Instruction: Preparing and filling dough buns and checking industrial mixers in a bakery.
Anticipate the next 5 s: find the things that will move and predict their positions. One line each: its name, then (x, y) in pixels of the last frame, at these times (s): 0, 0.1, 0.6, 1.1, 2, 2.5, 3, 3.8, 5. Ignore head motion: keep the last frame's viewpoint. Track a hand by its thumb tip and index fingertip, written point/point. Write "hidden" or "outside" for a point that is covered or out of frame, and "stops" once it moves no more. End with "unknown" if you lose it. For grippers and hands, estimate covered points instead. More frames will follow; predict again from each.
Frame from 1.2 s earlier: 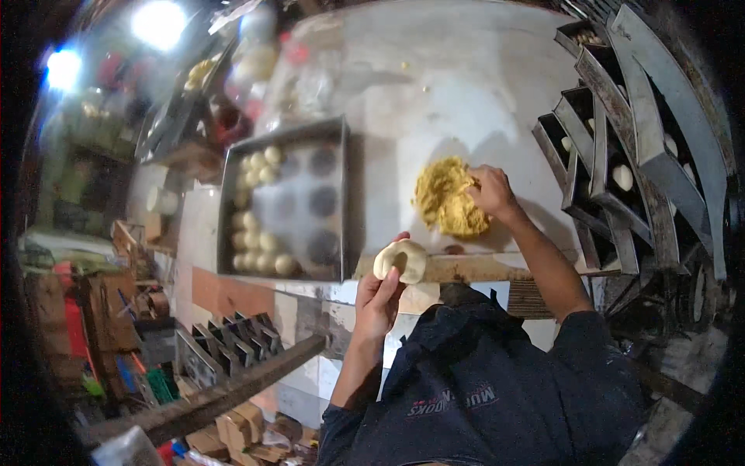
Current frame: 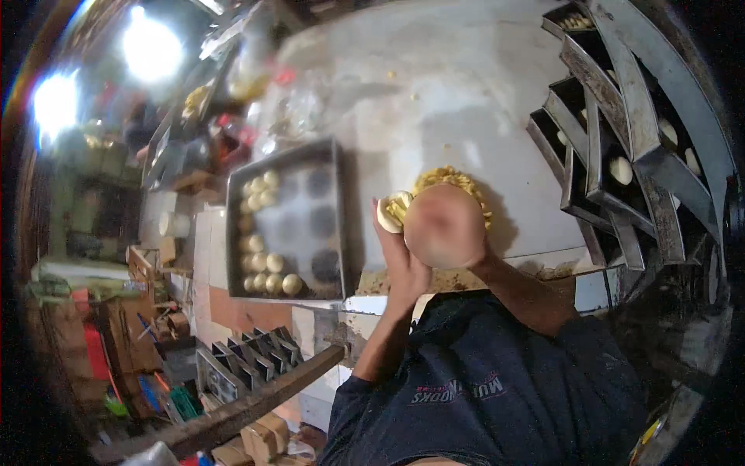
pale dough bun: (393, 212) (376, 238) (339, 411) (391, 429) hidden (700, 100) (703, 101) hidden hidden
pale dough bun: (292, 284) (292, 284) (292, 284) (292, 284) (292, 284) (292, 284) (345, 283) (576, 257) (395, 286)
left hand: (406, 221)/(391, 197) (409, 257)/(378, 228) (353, 423)/(333, 398) (354, 457)/(389, 434) unknown
right hand: (415, 214)/(415, 200) (388, 247)/(391, 227) (344, 414)/(343, 395) (410, 429)/(402, 421) unknown

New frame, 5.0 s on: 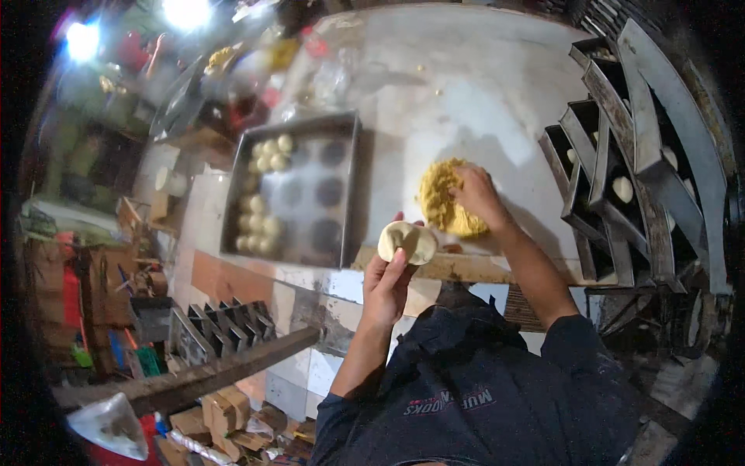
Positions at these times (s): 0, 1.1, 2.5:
pale dough bun: (406, 242) (474, 139) (672, 376)
left hand: (399, 251)/(400, 219) (450, 195)/(421, 154) (633, 366)/(632, 335)
right hand: (453, 184)/(455, 166) (458, 174)/(462, 162) (611, 349)/(618, 335)

